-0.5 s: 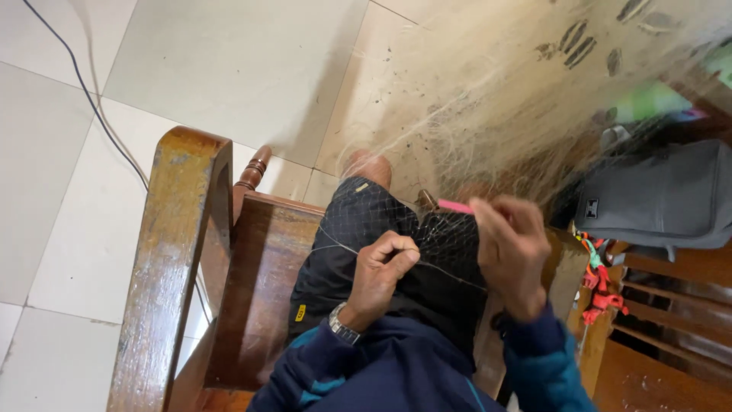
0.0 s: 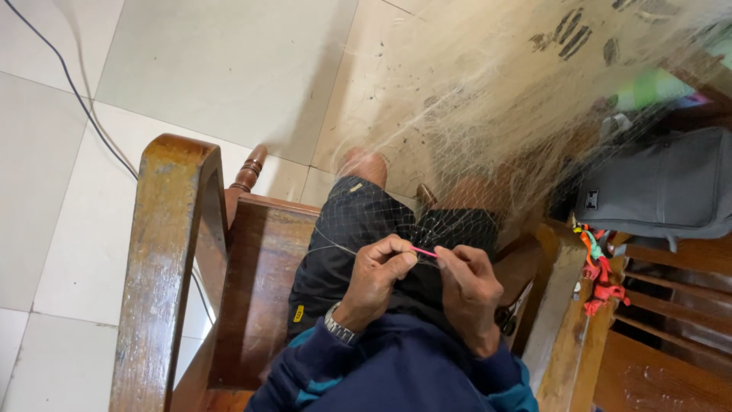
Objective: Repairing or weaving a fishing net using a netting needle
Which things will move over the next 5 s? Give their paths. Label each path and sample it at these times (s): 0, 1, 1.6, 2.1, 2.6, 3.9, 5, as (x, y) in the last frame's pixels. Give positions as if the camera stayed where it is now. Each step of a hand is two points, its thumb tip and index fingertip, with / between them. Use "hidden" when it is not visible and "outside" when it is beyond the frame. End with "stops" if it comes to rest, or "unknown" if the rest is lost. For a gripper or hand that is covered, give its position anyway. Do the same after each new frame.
pink netting needle: (426, 252) (303, 392) (286, 381) (434, 251) (453, 246) (426, 245) outside
translucent fishing net: (492, 114) (489, 115) (496, 122) (494, 117) (496, 114) (503, 115) (506, 120)
left hand: (415, 255)/(413, 259) (414, 266)/(415, 267) (411, 253)/(415, 260) (402, 244)/(412, 252) (405, 239)/(416, 248) (404, 239)/(415, 251) (399, 257)/(417, 247)
right hand: (444, 260)/(440, 247) (321, 395)/(305, 399) (318, 347)/(317, 344) (454, 251)/(450, 243) (460, 249)/(457, 241) (441, 245)/(438, 239) outside

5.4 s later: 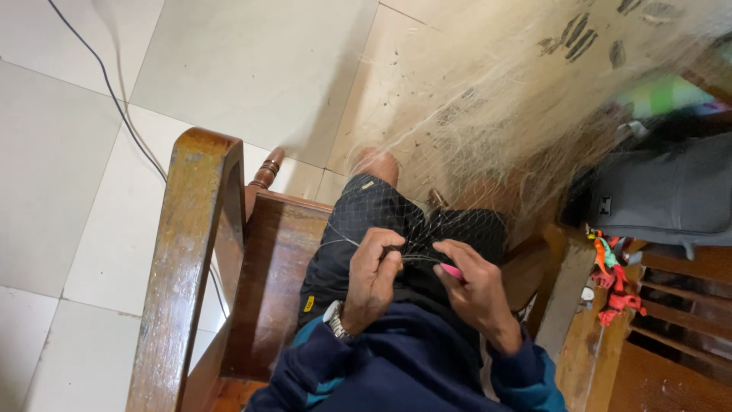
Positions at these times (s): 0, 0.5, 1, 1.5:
pink netting needle: (451, 271) (469, 295) (478, 293) (457, 283)
translucent fishing net: (498, 117) (506, 123) (522, 126) (515, 126)
left hand: (394, 251)/(403, 243) (413, 246)/(421, 244) (427, 248)/(439, 248) (420, 265)/(432, 262)
right hand: (434, 268)/(433, 254) (447, 287)/(452, 290) (455, 282)/(457, 287) (438, 279)/(439, 277)

